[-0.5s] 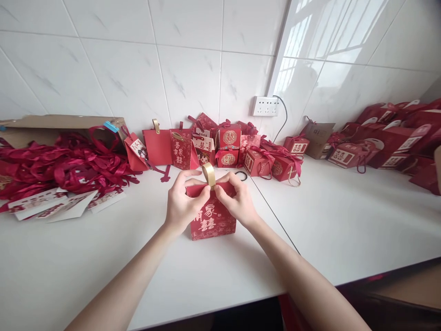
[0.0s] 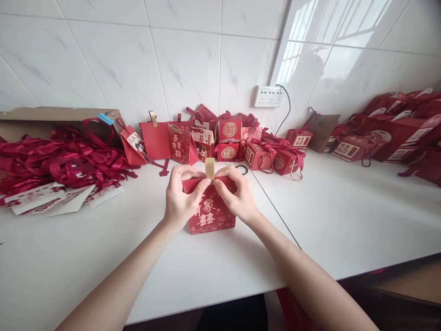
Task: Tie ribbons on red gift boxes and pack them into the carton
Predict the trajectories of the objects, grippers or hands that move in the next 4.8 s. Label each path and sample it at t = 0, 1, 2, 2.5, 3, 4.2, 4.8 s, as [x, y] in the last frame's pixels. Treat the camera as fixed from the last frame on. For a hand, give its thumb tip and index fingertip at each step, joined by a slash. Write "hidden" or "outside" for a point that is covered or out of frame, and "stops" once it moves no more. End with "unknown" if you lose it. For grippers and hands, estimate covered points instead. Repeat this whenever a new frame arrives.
red gift bag with gold handle: [211, 208] [213, 198] [217, 171] [225, 171] [229, 175] [211, 206] [210, 206]
left hand: [208, 179]/[202, 173] [202, 180]/[193, 156] [196, 174]/[192, 159] [207, 181]/[201, 177] [212, 195]/[212, 196] [205, 179]/[207, 180] [207, 181]/[213, 176]
right hand: [217, 180]/[216, 184] [225, 170]/[224, 170] [229, 165]/[227, 175] [254, 153]/[245, 160] [256, 158]/[247, 163] [217, 181]/[222, 183] [219, 181]/[222, 182]

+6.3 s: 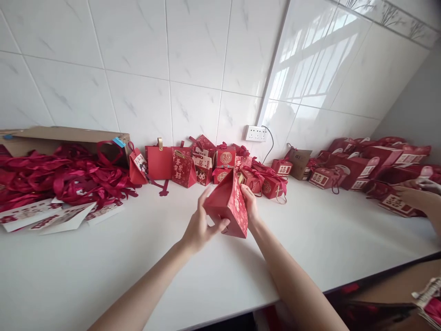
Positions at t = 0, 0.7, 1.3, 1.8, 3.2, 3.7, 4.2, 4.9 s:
red gift bag with gold handle: [229, 205] [269, 218] outside outside outside outside outside hidden
left hand: [227, 216]/[211, 187] outside outside/[305, 294] outside [272, 230]/[271, 230] [270, 238]/[271, 238] [265, 242]/[270, 247] [238, 233]/[248, 236]
right hand: [242, 186]/[241, 188] [301, 224]/[295, 224] outside outside outside outside outside [244, 187]/[259, 178]

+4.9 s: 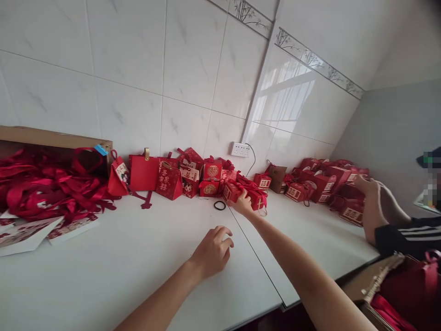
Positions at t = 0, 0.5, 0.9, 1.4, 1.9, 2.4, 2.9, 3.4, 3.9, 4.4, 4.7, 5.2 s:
red gift box with ribbon bow: [236, 191] [229, 195] [198, 230] [199, 228] [202, 235] [200, 233] [195, 238] [195, 238] [197, 241] stops
left hand: [224, 247]/[233, 250] [218, 227]/[212, 213] [171, 201]/[173, 205] [194, 218]/[188, 216] [191, 220]/[186, 227] [190, 220]/[187, 221] [195, 226]/[196, 225] [196, 226]/[196, 228] stops
right hand: [229, 201]/[243, 192] [224, 203]/[242, 192] [201, 237]/[204, 245] [208, 212]/[211, 223] [218, 230]/[230, 238] [187, 250]/[186, 239] [191, 251]/[187, 251] [187, 253]/[180, 252] [221, 202]/[222, 222] [216, 221]/[220, 237] [215, 245]/[220, 257] [215, 209]/[218, 228]

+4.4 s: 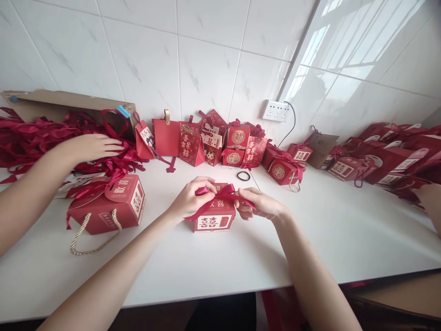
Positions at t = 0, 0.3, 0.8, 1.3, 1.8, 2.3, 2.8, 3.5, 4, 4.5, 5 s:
red gift box with ribbon bow: [214, 208] [214, 209] [212, 209] [210, 208] [210, 210] [210, 195] [220, 186] stops
left hand: [214, 193]/[215, 196] [214, 194]/[215, 197] [215, 195]/[216, 196] [203, 181]/[185, 197] [204, 187]/[191, 195] [199, 178]/[191, 188] [211, 203]/[209, 202] [216, 204]/[213, 206] [217, 205]/[214, 207] [216, 203]/[212, 207] [215, 201]/[211, 206]
right hand: [236, 191]/[240, 208] [234, 215]/[239, 227] [236, 177]/[239, 198] [222, 191]/[235, 200] [224, 192]/[234, 200] [212, 215]/[226, 170] [222, 197]/[243, 168] [218, 201]/[231, 172] unknown

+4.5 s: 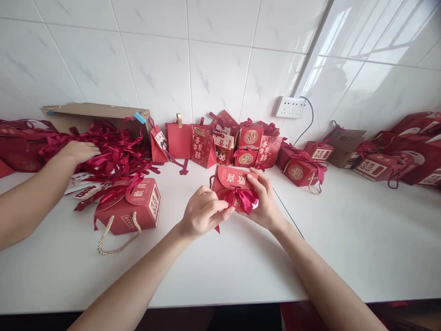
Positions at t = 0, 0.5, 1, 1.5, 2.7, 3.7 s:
red gift box with ribbon bow: [234, 189] [234, 189] [237, 190] [237, 192] [232, 196] [229, 200]
left hand: [232, 206]/[228, 210] [231, 204]/[227, 209] [236, 210]/[230, 217] [236, 216]/[230, 223] [226, 205]/[222, 213] [223, 207]/[216, 214]
right hand: [233, 205]/[248, 175] [233, 204]/[246, 174] [236, 204]/[252, 175] [237, 206]/[255, 178] [233, 207]/[242, 179] [232, 210]/[238, 183]

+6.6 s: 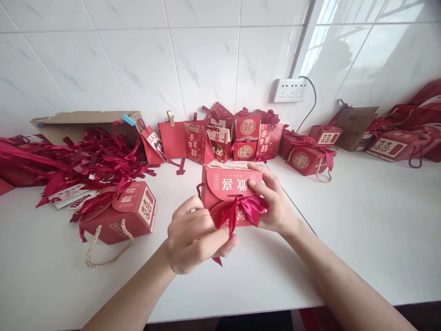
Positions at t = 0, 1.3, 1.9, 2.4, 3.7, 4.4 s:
red gift box with ribbon bow: [232, 196] [229, 192] [264, 235] hidden hidden hidden
right hand: [236, 210]/[250, 182] [236, 209]/[240, 172] [295, 242]/[278, 209] unknown

